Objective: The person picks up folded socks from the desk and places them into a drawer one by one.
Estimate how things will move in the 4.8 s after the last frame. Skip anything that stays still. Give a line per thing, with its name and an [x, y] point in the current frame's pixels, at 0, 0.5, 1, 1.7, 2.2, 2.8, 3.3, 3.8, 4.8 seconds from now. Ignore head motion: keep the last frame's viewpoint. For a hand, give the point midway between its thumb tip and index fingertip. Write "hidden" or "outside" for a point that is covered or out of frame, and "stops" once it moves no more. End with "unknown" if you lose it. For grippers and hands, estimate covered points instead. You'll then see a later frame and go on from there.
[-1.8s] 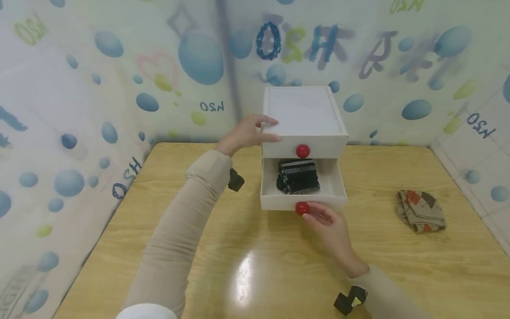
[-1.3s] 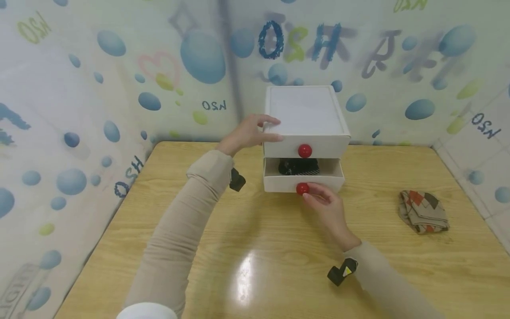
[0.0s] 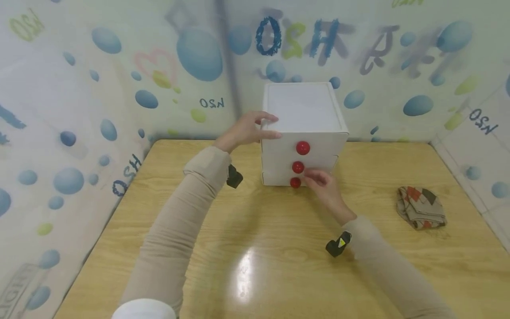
white drawer with red knob: [296, 180] [296, 180] [295, 180] [296, 179] [296, 184] [299, 200] [299, 213] stops
right hand: [301, 176] [295, 183] [292, 182] [292, 182] [292, 188] [296, 211] [299, 232] [298, 239] [354, 211]

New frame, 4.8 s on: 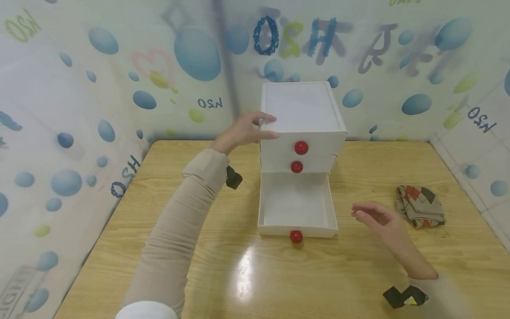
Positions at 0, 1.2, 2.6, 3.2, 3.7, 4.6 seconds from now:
right hand: [353, 211] [414, 185] [414, 190] [412, 191] [418, 190] [421, 190]

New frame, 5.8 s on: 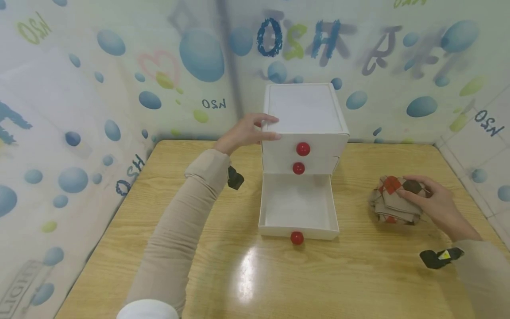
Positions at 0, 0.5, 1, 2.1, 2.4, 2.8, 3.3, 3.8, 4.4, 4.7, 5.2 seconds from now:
folded beige argyle socks: [398, 200] [376, 194] [350, 195] [304, 201] [299, 204] [294, 205] stops
right hand: [398, 185] [376, 176] [347, 177] [301, 185] [297, 187] [294, 187] [291, 187] [295, 185] [302, 187] [303, 193] [306, 203]

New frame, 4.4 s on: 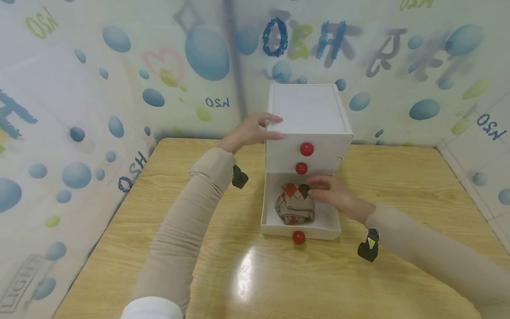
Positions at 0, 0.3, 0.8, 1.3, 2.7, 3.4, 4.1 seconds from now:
right hand: [305, 187] [306, 193] [310, 203] [315, 225] [301, 244] [298, 242] [299, 240]

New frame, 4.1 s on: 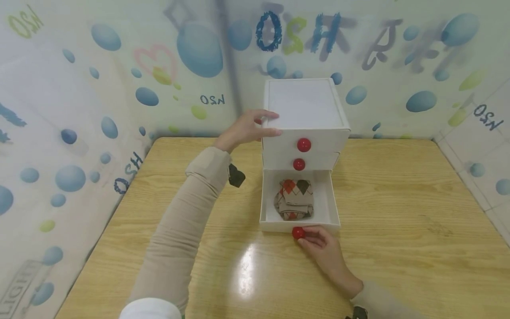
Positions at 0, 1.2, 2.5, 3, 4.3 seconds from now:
white drawer with red knob: [300, 224] [299, 190] [297, 177] stops
right hand: [297, 237] [297, 198] [295, 181] [295, 181] [306, 192]

